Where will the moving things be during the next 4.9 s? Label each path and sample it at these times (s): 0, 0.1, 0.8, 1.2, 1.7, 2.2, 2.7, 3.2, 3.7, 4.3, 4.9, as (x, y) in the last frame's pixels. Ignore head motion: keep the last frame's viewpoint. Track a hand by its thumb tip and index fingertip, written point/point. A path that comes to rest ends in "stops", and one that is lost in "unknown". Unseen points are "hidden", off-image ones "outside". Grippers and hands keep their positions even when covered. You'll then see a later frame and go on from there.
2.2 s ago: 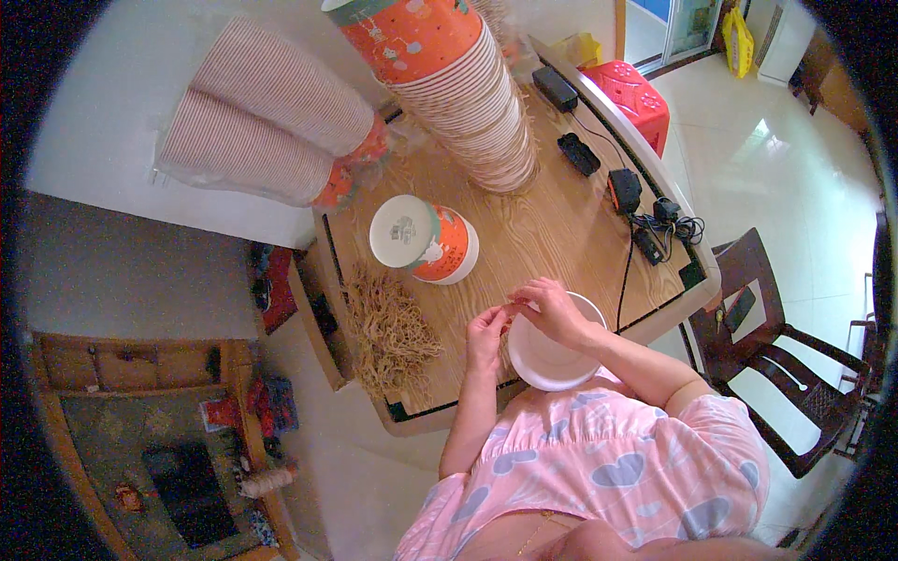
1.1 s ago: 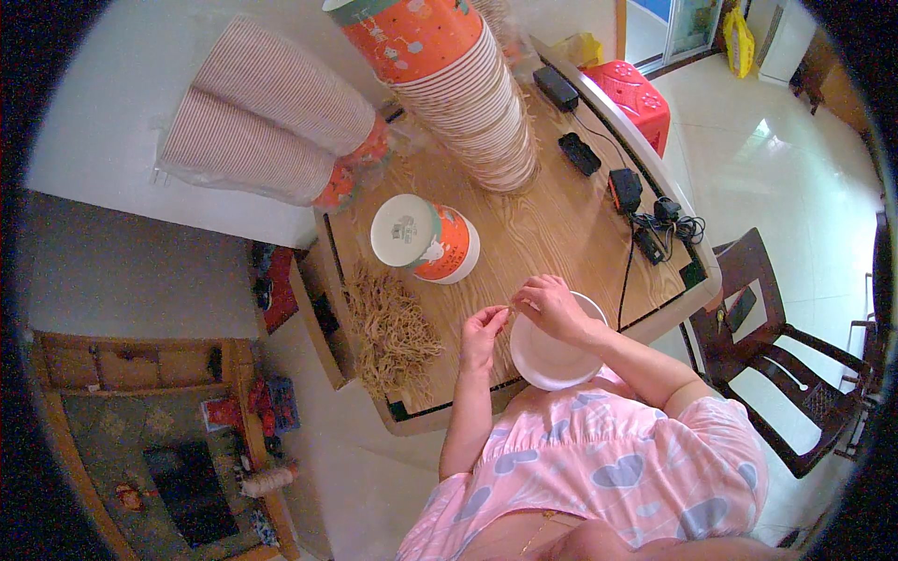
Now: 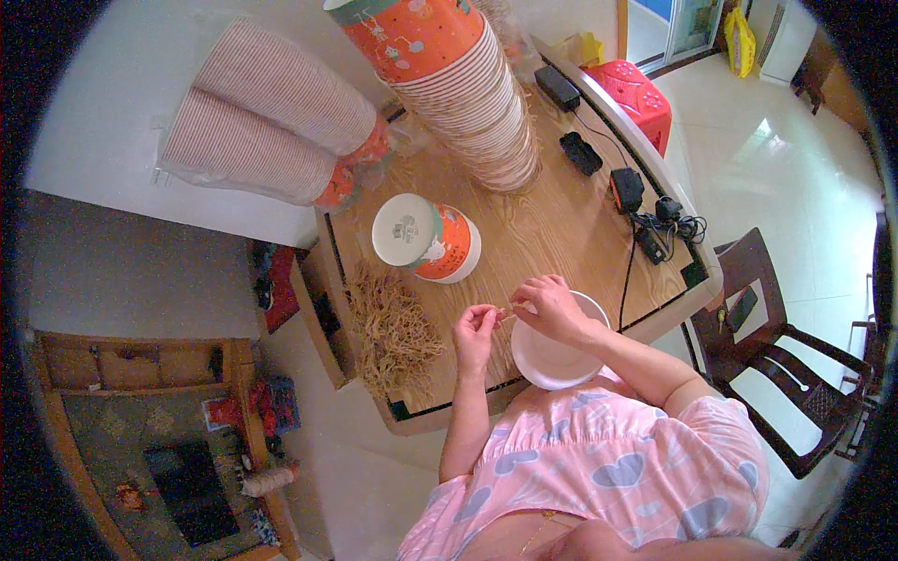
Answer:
tan twine handle string: (505, 310) (504, 312) (504, 309) (504, 311) (504, 313) (503, 309) (507, 305) (505, 305) (505, 292) (507, 291) (518, 302)
left hand: (492, 310)/(493, 307) (491, 310)/(492, 307) (493, 311)/(495, 309) (495, 308)/(498, 309) (499, 313)/(501, 313) (497, 314)/(495, 311) (500, 315)/(503, 306) (500, 310)/(499, 306) (493, 296)/(492, 295) (494, 289)/(492, 289) (513, 306)/(513, 301)
right hand: (517, 311)/(519, 303) (514, 311)/(514, 303) (515, 311)/(515, 306) (513, 310)/(516, 307) (513, 306)/(516, 306) (514, 303)/(517, 303) (513, 308)/(516, 304) (510, 305)/(512, 301) (510, 288)/(515, 292) (518, 303)/(520, 304) (522, 310)/(529, 312)

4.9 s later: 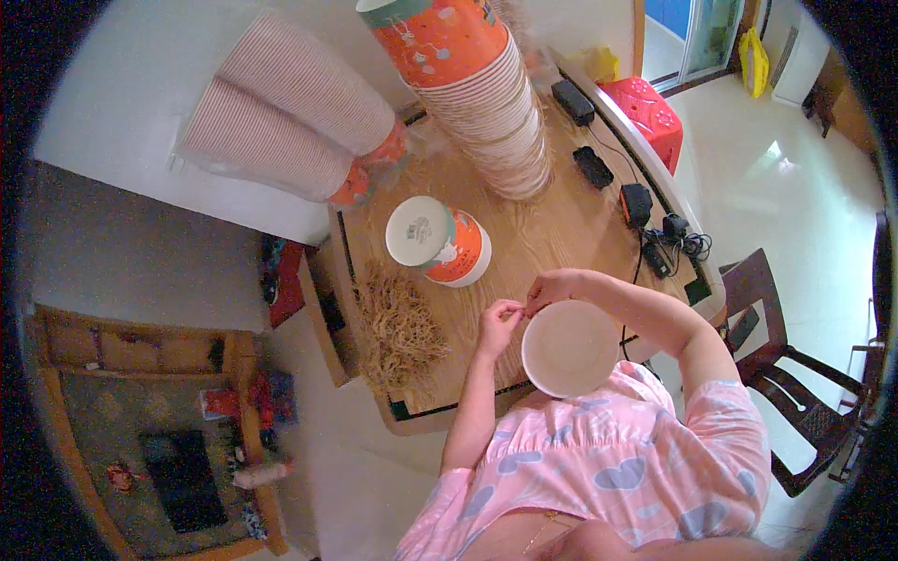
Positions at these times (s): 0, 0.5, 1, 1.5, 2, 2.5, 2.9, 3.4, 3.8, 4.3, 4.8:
paper bucket with white interior: (571, 348) (572, 346) (575, 350) (575, 348) (577, 346) (577, 347) (579, 345) (576, 340) (561, 303) (509, 278) (521, 264)
tan twine handle string: (525, 309) (527, 304) (532, 316) (541, 311) (543, 306) (539, 305) (538, 304) (534, 302) (534, 321) (514, 339) (543, 318)
left hand: (519, 312)/(520, 307) (521, 307)/(521, 304) (523, 323)/(521, 322) (537, 312)/(534, 311) (541, 307)/(537, 306) (543, 309)/(539, 306) (540, 307)/(535, 307) (519, 308)/(518, 311) (541, 360)/(546, 360) (548, 362)/(556, 360) (515, 319)/(520, 306)
right hand: (528, 316)/(535, 318) (531, 311)/(539, 313) (541, 320)/(547, 319) (553, 317)/(545, 312) (552, 312)/(551, 306) (548, 315)/(540, 309) (551, 316)/(539, 310) (558, 300)/(545, 295) (538, 263)/(531, 258) (510, 331)/(503, 331) (558, 329)/(551, 329)

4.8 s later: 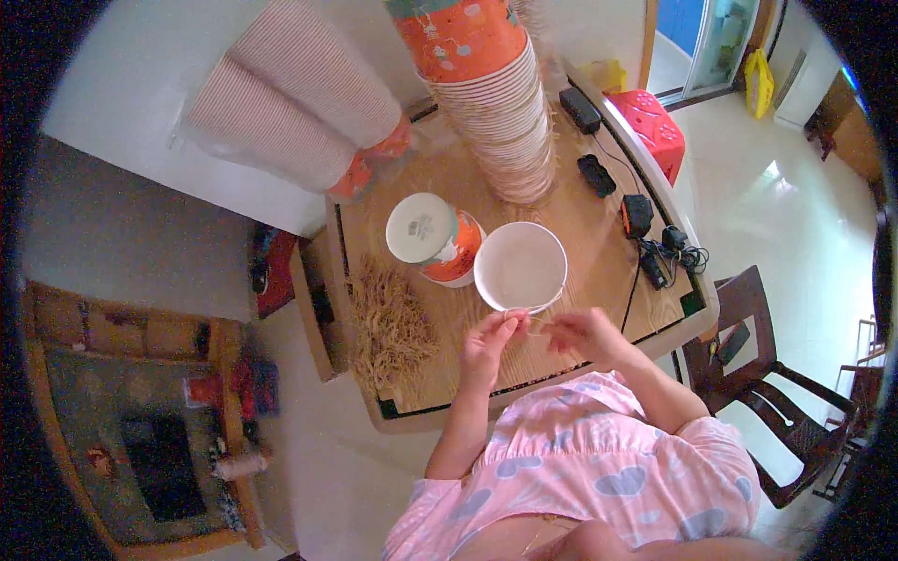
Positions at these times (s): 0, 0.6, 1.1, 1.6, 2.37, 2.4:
paper bucket with white interior: (521, 268) (526, 311) (531, 324) (514, 334) (535, 321) (537, 320)
tan twine handle string: (540, 324) (548, 347) (554, 351) (513, 348) (501, 303) (503, 301)
left hand: (512, 323)/(517, 311) (530, 361)/(536, 355) (534, 365)/(534, 347) (505, 348)/(504, 340) (488, 309)/(489, 308) (486, 303)/(486, 296)
right hand: (555, 335)/(547, 335) (768, 283)/(779, 253) (572, 320)/(575, 249) (515, 351)/(503, 320) (515, 312)/(519, 312) (516, 308)/(521, 307)

